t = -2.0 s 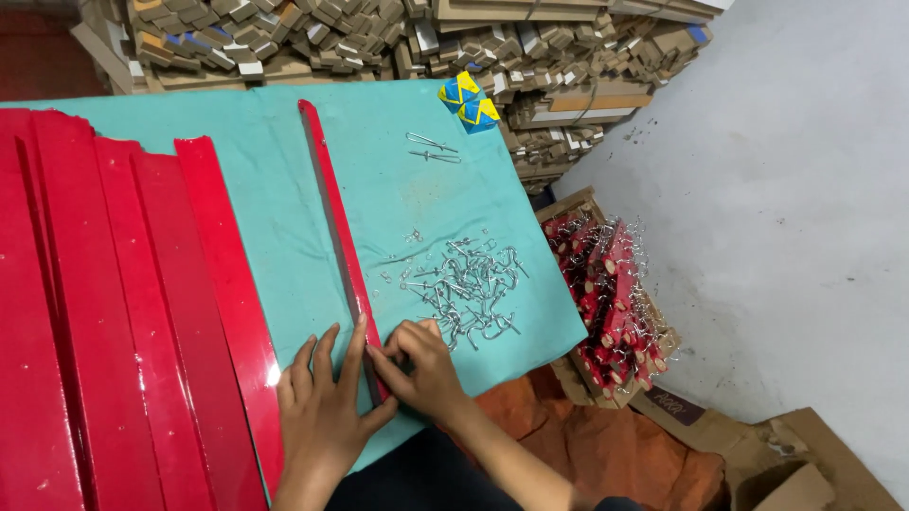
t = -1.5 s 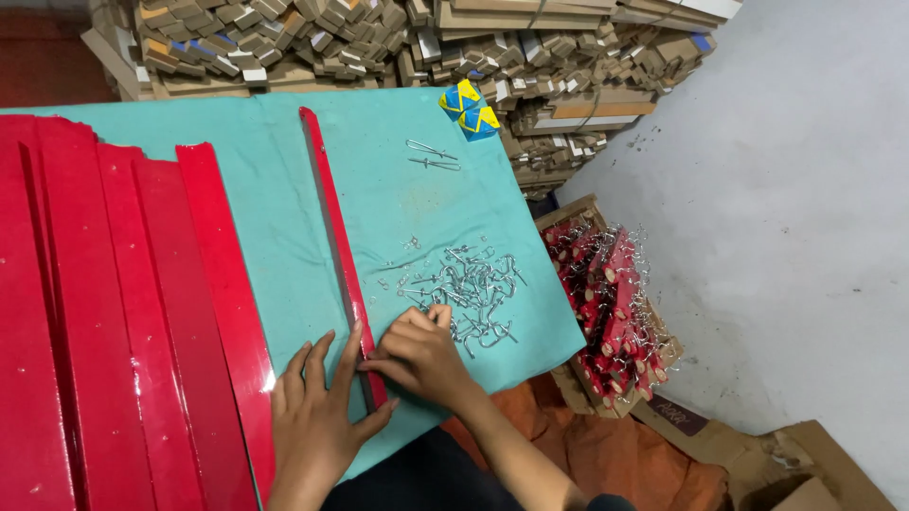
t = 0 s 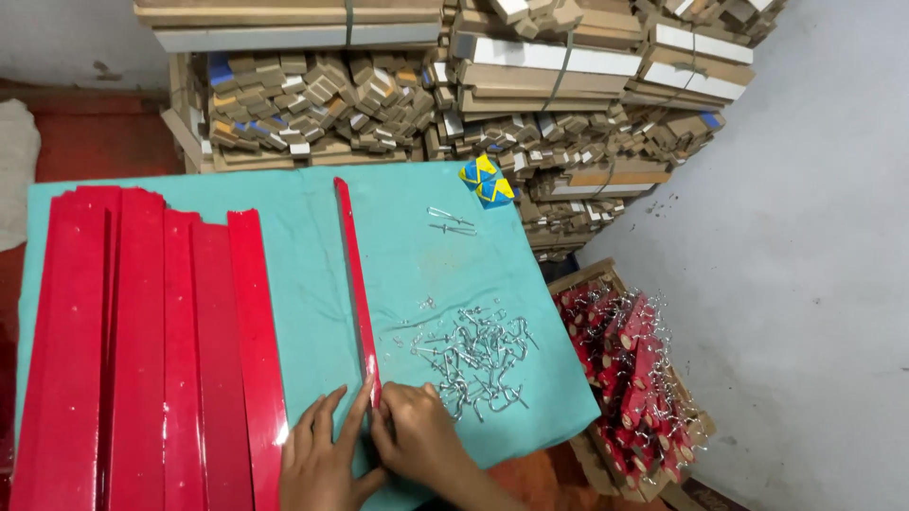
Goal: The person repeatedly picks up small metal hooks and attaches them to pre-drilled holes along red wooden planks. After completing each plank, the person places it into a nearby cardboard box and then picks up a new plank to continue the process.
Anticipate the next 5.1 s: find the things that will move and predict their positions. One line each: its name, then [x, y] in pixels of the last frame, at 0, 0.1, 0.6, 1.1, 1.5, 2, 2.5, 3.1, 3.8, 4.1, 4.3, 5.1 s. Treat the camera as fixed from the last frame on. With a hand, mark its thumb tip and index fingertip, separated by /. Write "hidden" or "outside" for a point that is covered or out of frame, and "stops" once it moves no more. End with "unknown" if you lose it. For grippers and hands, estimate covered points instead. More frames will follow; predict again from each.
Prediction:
red wooden plank: [359, 301] [360, 302] [361, 293] [358, 295] [358, 276] [342, 298] [342, 298] [338, 304] stops
metal wire hook: hidden hidden hidden hidden hidden hidden [387, 385] [360, 296] [339, 295] stops
left hand: [387, 474]/[365, 387] [383, 467]/[366, 384] [395, 442]/[358, 388] [397, 441]/[360, 371] [390, 451]/[361, 373] [365, 442]/[339, 382] [380, 405]/[379, 379] [377, 386]/[336, 340] [377, 395]/[344, 351] [379, 395]/[338, 351] [377, 402]/[335, 360] [393, 387]/[372, 345]
right hand: [374, 410]/[387, 422] [378, 407]/[390, 417] [372, 387]/[370, 387] [387, 395]/[382, 397] [378, 395]/[383, 412] [460, 312]/[466, 315] [399, 373]/[397, 384] [367, 291]/[360, 292] [352, 295]/[340, 302] [347, 298]/[340, 300] [392, 306]/[397, 293] [391, 369]/[394, 360]

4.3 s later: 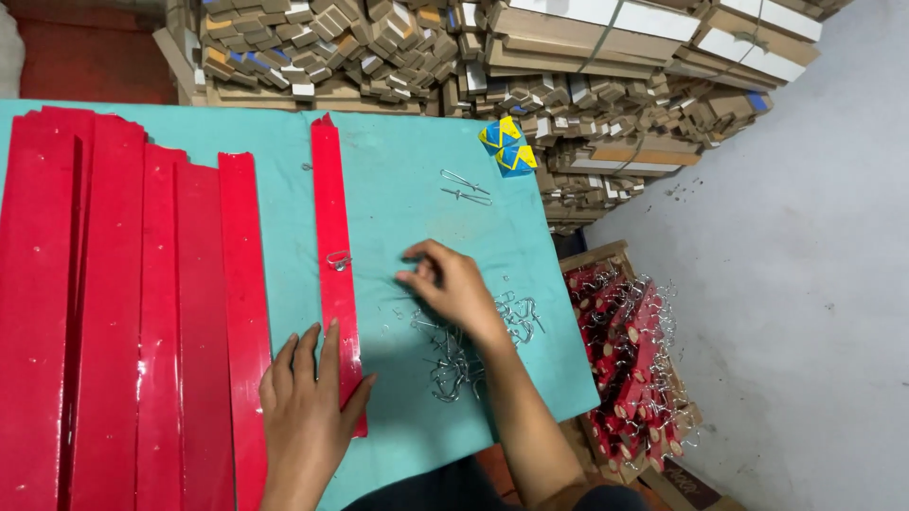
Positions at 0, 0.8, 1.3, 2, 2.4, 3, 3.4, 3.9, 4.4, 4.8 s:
metal wire hook: hidden [393, 342] [359, 351] [364, 327] [340, 332] stops
metal wire hook: hidden hidden [340, 355] hidden hidden hidden [325, 353] [348, 387] [379, 415] [371, 417]
left hand: [373, 376]/[332, 329] [392, 365]/[373, 318] [332, 345]/[337, 347] [320, 399]/[321, 369] [319, 400]/[316, 367] [315, 401]/[309, 365] [328, 393]/[314, 347] [327, 383]/[346, 341] [334, 454]/[349, 406] [329, 461]/[348, 417]
right hand: [397, 276]/[403, 261] [392, 346]/[396, 336] [353, 365]/[349, 346] [368, 328]/[356, 329] [347, 332]/[343, 337] [356, 338]/[329, 309] [342, 382]/[319, 336] [359, 392]/[348, 376] [379, 414]/[368, 415] [372, 419]/[362, 416]

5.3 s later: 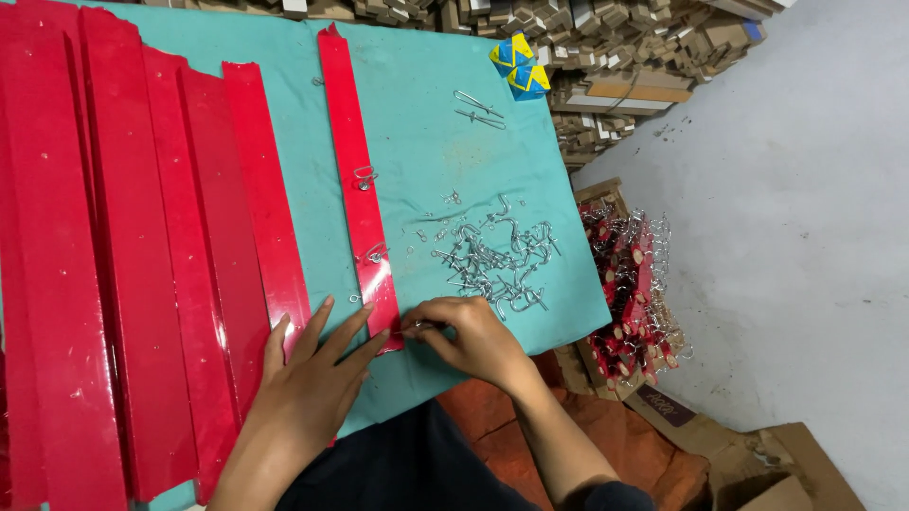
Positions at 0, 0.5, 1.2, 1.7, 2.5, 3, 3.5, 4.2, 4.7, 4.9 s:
metal wire hook: [412, 328] [395, 334] stops
metal wire hook: hidden hidden [481, 221] [488, 168] [366, 93] [346, 104] [362, 109] stops
metal wire hook: hidden hidden hidden hidden hidden hidden hidden [465, 226] [430, 218] [415, 194]
left hand: [359, 374]/[381, 339] [360, 370]/[369, 323] [355, 353]/[336, 285] [365, 323]/[343, 255] [422, 329]/[392, 257] [428, 335]/[390, 265] [398, 354]/[392, 288] [415, 380]/[398, 308] [436, 246]/[415, 214] [413, 216]/[406, 203]
right hand: [413, 329]/[402, 326] [401, 343]/[401, 343] [468, 237]/[472, 216] [477, 183]/[493, 175] [365, 103]/[363, 102] [350, 113]/[352, 124] [477, 238]/[475, 230] [463, 235]/[458, 222] [438, 210]/[444, 207] [429, 198]/[414, 187]

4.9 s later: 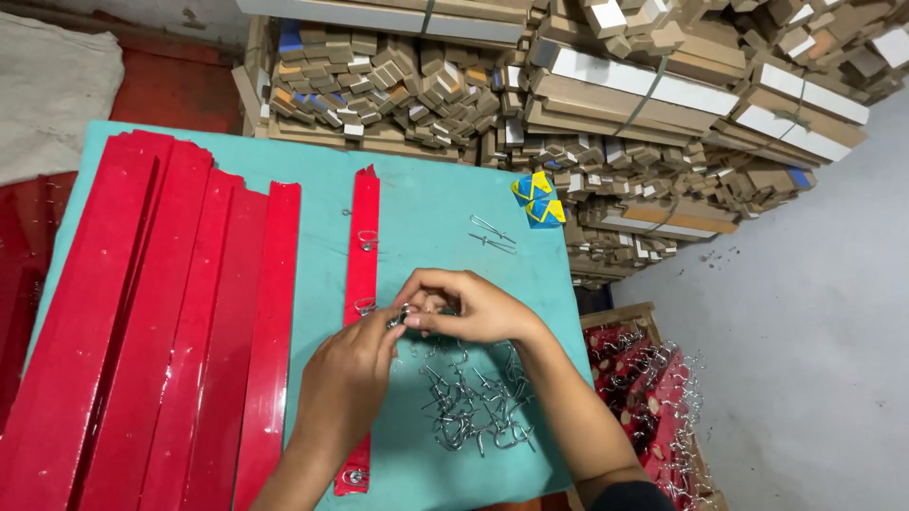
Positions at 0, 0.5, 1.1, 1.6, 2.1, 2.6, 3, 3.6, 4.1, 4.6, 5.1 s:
red wooden plank: [359, 312] [359, 312] [359, 317] [359, 315] [360, 316] [353, 313] [375, 311] [537, 426] outside [689, 469] [653, 445]
metal wire hook: [365, 307] [365, 307] [365, 307] [365, 307] [365, 307] [357, 303] [385, 318] [601, 463] outside [727, 485] hidden
metal wire hook: [344, 369] [344, 369] [344, 369] [344, 369] [344, 369] [354, 396] [356, 450] outside outside [734, 503] hidden
metal wire hook: [354, 477] [354, 477] hidden hidden hidden [339, 480] outside hidden hidden hidden hidden
metal wire hook: [368, 240] [368, 240] [368, 240] [368, 240] [368, 240] [364, 237] [415, 230] [648, 409] outside [747, 472] hidden
metal wire hook: [401, 315] [399, 197] [384, 177] [385, 175] [371, 170] [367, 168] [444, 165] [686, 364] outside [743, 458] hidden
metal wire hook: hidden hidden hidden hidden hidden hidden hidden hidden hidden [655, 494] [665, 479]
left hand: [397, 334]/[395, 319] [378, 356]/[356, 307] [382, 397]/[364, 349] [382, 396]/[364, 350] [384, 402]/[357, 337] [368, 390]/[358, 325] [359, 408]/[376, 335] [452, 505]/[528, 451] outside [661, 500]/[653, 477] [672, 491]/[663, 470]
right hand: [409, 323]/[399, 310] [403, 196]/[400, 196] [384, 178]/[386, 180] [385, 174]/[389, 177] [384, 173]/[371, 180] [368, 175]/[369, 181] [445, 127]/[431, 163] [618, 405]/[588, 388] outside/[703, 491] [702, 456]/[696, 454] [684, 437]/[679, 444]

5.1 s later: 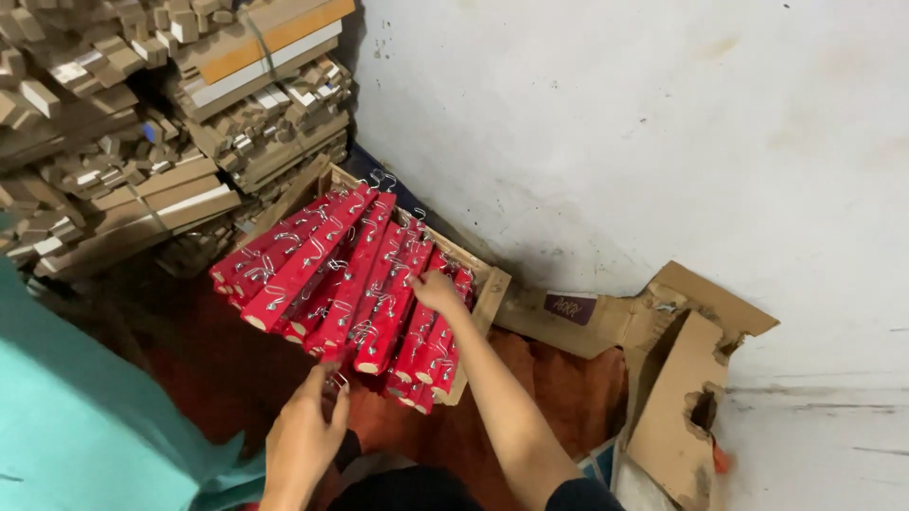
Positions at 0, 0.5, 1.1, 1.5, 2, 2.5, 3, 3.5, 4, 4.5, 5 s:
metal wire hook: [338, 380] [335, 384] outside hidden hidden hidden hidden hidden hidden hidden hidden
left hand: [345, 390]/[339, 368] [337, 411]/[332, 382] outside outside outside outside outside outside outside outside outside
right hand: [407, 276]/[421, 279] [377, 298]/[380, 273] outside outside outside outside outside outside outside outside outside

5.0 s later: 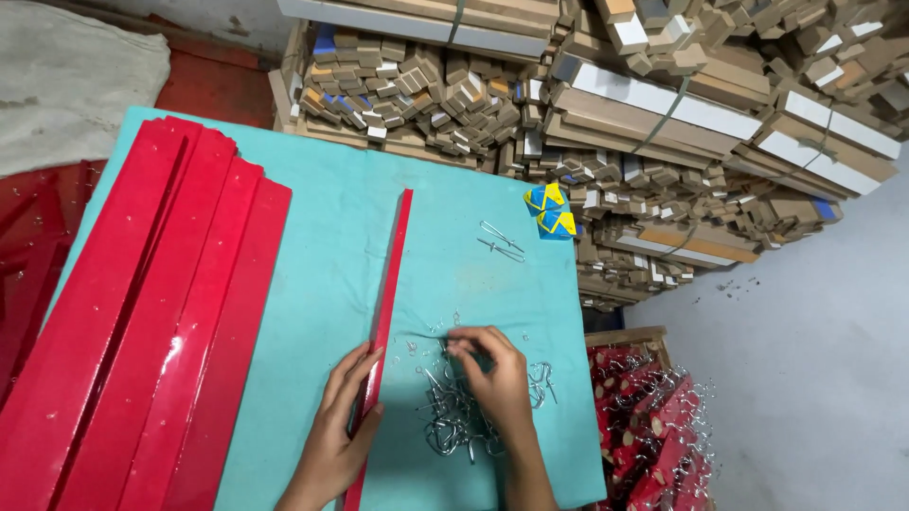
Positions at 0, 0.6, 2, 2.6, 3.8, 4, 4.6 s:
small metal screw eye: [447, 342] [432, 273] [406, 227] stops
right hand: [451, 347]/[448, 335] [440, 267]/[432, 263] [410, 226]/[408, 233] [404, 240]/[392, 215] [396, 223]/[411, 235] [405, 231]/[395, 220] [400, 219]/[417, 237]

